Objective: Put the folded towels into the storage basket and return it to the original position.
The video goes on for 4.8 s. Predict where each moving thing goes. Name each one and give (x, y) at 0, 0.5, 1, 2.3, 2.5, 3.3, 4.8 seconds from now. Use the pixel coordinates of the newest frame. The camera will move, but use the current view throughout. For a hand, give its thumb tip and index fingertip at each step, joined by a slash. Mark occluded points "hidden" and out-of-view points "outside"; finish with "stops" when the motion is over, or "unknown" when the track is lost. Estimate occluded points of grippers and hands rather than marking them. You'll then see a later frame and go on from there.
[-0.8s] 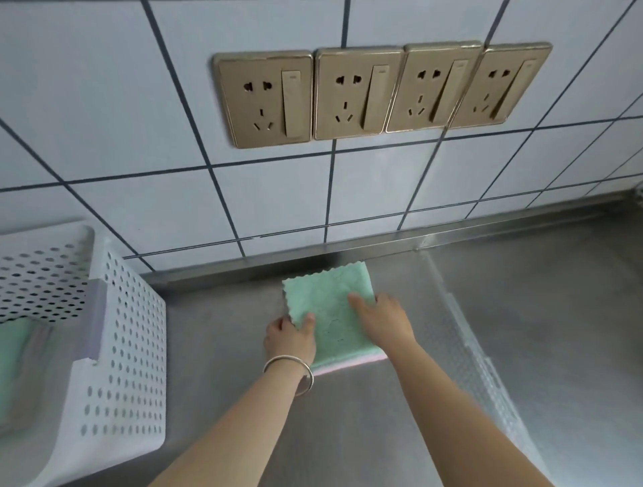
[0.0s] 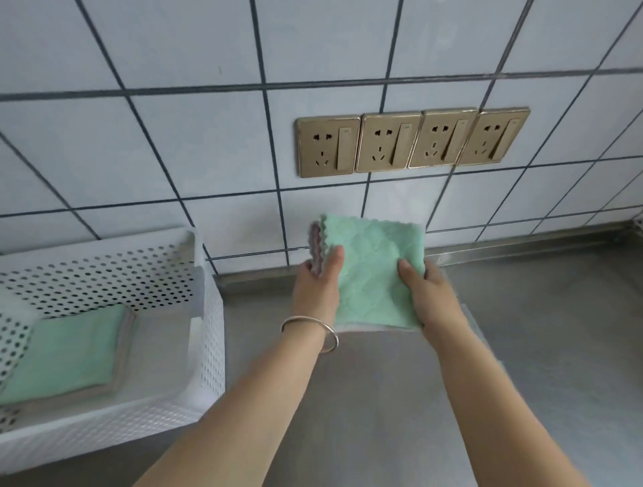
stack of folded green and pink towels: (370, 273) (84, 253) (153, 331) (162, 334) (157, 333) (151, 335) (80, 449)
white perforated storage basket: (95, 346) (95, 346) (95, 346) (95, 346) (95, 346) (95, 346) outside
left hand: (337, 246)/(327, 258) outside/(4, 229) (109, 337)/(120, 331) (152, 376)/(160, 317) (154, 374)/(161, 320) (106, 350)/(115, 311) outside
right hand: (400, 261)/(396, 260) (122, 233)/(142, 223) (186, 308)/(197, 310) (184, 331)/(197, 333) (177, 340)/(179, 341) (117, 352)/(131, 315) (227, 411)/(220, 431)

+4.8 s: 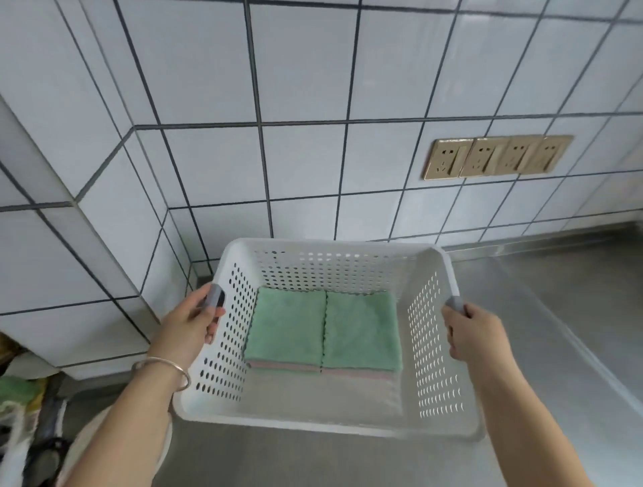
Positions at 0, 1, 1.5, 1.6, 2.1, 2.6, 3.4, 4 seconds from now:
left hand: (216, 297)/(219, 282) outside unknown

